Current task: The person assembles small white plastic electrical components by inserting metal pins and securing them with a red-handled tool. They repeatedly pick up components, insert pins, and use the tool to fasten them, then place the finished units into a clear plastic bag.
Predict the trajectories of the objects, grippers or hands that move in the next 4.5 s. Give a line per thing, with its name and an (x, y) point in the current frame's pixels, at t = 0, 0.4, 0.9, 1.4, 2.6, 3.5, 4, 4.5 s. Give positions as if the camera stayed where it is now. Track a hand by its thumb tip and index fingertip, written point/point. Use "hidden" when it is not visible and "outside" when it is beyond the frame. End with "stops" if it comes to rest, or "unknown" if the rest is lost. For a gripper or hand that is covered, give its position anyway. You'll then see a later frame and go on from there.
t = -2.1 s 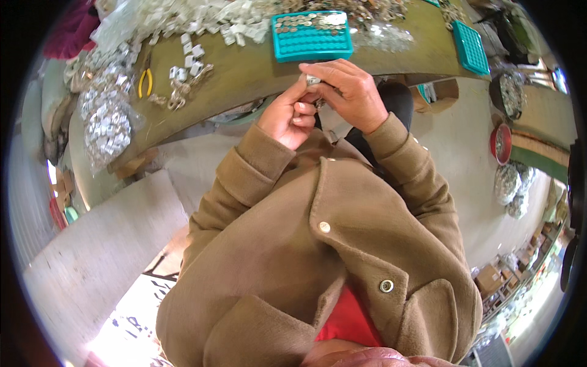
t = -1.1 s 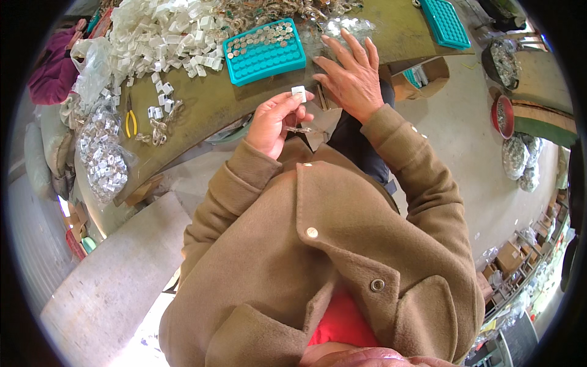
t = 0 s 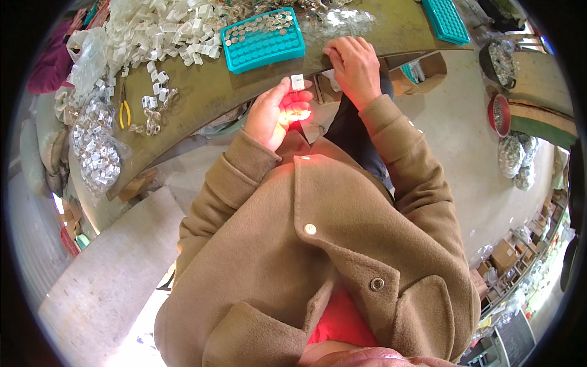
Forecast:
small white battery case with coiled light wire: (297, 83) (301, 80) (295, 86) (280, 96) (172, 96) stops
clear plastic bag: hidden hidden hidden hidden hidden (341, 60) (327, 67) hidden
left hand: (287, 81)/(305, 83) (284, 78)/(305, 81) (289, 83)/(301, 89) (280, 92)/(289, 98) (287, 100)/(295, 93) (336, 39)/(329, 50) (343, 38)/(328, 47) (355, 60)/(332, 64)
right hand: (332, 51)/(331, 48) (312, 77)/(311, 75) (310, 82)/(305, 78) (293, 93)/(287, 88) (385, 89)/(382, 84) (322, 66)/(325, 57) (327, 76)/(325, 76) (301, 53)/(300, 47)

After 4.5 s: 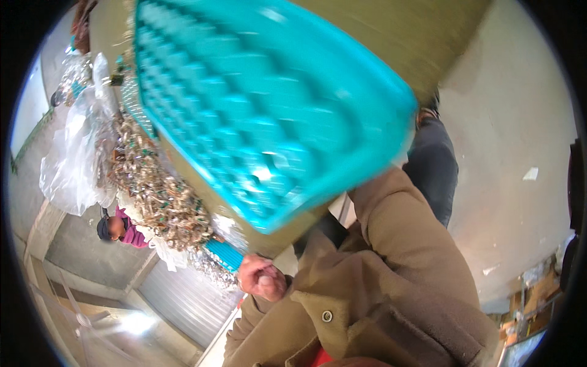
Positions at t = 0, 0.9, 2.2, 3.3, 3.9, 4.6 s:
clear plastic bag: hidden hidden (333, 248) (349, 253) (363, 242) (383, 265)
left hand: (263, 281)/(265, 262) (261, 254)/(270, 253) (275, 254)/(317, 246) (315, 304)/(333, 294) (298, 284)/(322, 264) (347, 274)/(330, 270)
right hand: (292, 116)/(287, 109) (308, 106)/(306, 100) (306, 289)/(298, 276) (326, 282)/(319, 274) (385, 305)/(370, 297) (350, 307)/(342, 309)

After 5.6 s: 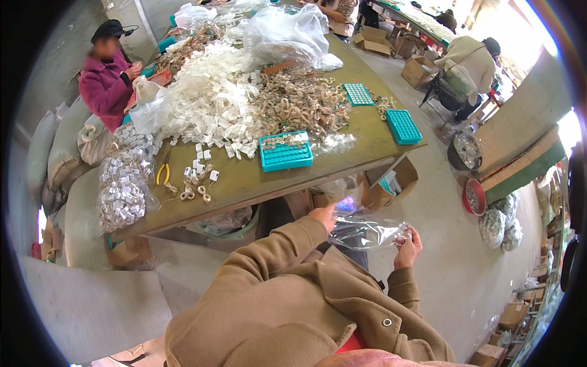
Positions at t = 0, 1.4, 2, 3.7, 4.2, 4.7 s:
clear plastic bag: (365, 229) (323, 214) (255, 251) (158, 198) (172, 188) (190, 166)
bunch of white cases with coiled wires: (193, 180) (193, 180) (193, 180) (207, 93) (163, 178) (179, 156)
left hand: (333, 214)/(334, 202) (286, 227)/(278, 208) (223, 269)/(221, 266) (131, 215)/(131, 209) (140, 188)/(146, 186) (147, 165)/(156, 156)
right hand: (406, 233)/(405, 226) (369, 188)/(361, 177) (264, 203)/(253, 203) (204, 111)/(195, 107) (156, 191)/(148, 184) (170, 171)/(174, 163)

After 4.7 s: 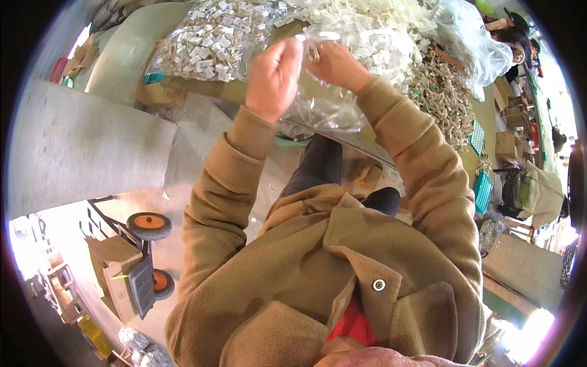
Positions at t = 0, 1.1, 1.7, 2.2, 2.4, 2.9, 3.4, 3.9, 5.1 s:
clear plastic bag: (335, 78) (307, 57) stops
coiled light wire with small green circuit board: hidden hidden hidden hidden hidden (376, 62) (364, 98) (387, 143) (382, 172)
left hand: (298, 43)/(309, 41) (331, 96)/(324, 80) (376, 95)/(368, 78) (374, 89)/(376, 79) (375, 89)/(385, 86) (380, 68)/(381, 64) (364, 105)/(367, 94) (385, 145)/(382, 132) (371, 149)/(369, 151)
right hand: (298, 61)/(305, 54) (394, 86)/(383, 78) (439, 157)/(433, 150) (441, 166)/(436, 159) (436, 164)/(430, 157) (418, 154)/(411, 148) (402, 111)/(393, 101) (400, 136)/(398, 130) (394, 155)/(396, 154)

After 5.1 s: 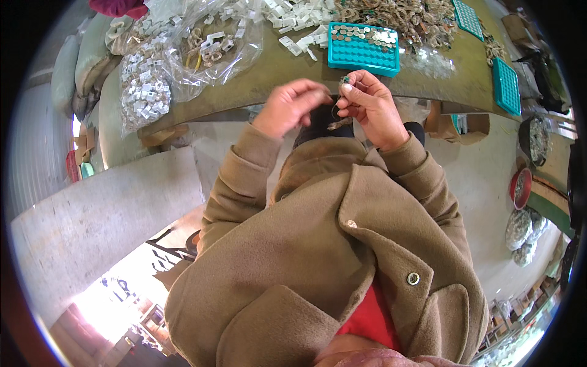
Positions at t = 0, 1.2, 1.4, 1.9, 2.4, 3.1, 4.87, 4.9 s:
coiled light wire with small green circuit board: (341, 112) (354, 120) (358, 125) (346, 130) (352, 147) (359, 104) (331, 97) (331, 97)
small white hinged plastic case: hidden (329, 65) (329, 69) (329, 76) (325, 87) (315, 76) (325, 47) (325, 47)
left hand: (318, 92)/(321, 94) (327, 74)/(337, 69) (326, 83)/(331, 71) (322, 90)/(325, 70) (324, 96)/(329, 90) (302, 77)/(318, 71) (320, 57)/(326, 54) (321, 57)/(327, 54)
right hand: (345, 85)/(348, 83) (342, 82)/(342, 81) (344, 83)/(346, 86) (340, 95)/(338, 97) (334, 110)/(333, 100) (340, 96)/(338, 84) (348, 49)/(349, 42) (347, 51)/(349, 43)

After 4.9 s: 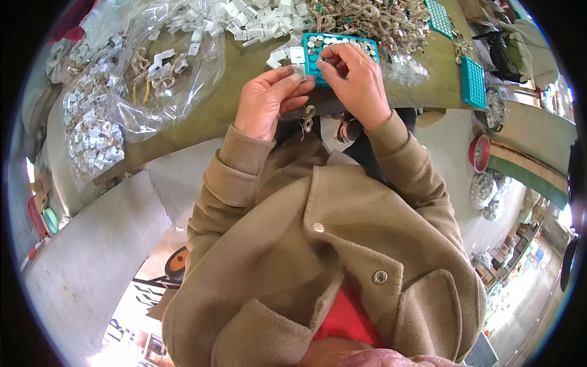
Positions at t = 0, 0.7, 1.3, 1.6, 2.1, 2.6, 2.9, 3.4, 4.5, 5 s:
coiled light wire with small green circuit board: (308, 118) (308, 114) (296, 111) (302, 113) (301, 120) (303, 113) (308, 108) (304, 122) (341, 124) (333, 136)
small white hinged plastic case: (297, 61) (302, 62) (301, 62) (302, 61) (299, 71) (299, 64) (290, 65) (295, 69) (335, 81) (340, 84)
silver button cell battery: (321, 60) (305, 72) (300, 69) hidden hidden hidden hidden hidden hidden hidden
left hand: (295, 75)/(299, 68) (295, 79)/(296, 68) (299, 77)/(298, 64) (293, 75)/(296, 63) (294, 86)/(299, 75) (295, 76)/(297, 68) (283, 73)/(289, 71) (287, 77)/(296, 77) (330, 97)/(332, 85) (330, 99)/(336, 89)
right hand: (324, 67)/(326, 58) (313, 79)/(315, 69) (310, 76)/(311, 67) (314, 69)/(317, 62) (311, 84)/(309, 77) (312, 74)/(307, 67) (311, 53)/(306, 35) (330, 70)/(321, 60) (348, 94)/(344, 89) (349, 87)/(348, 86)

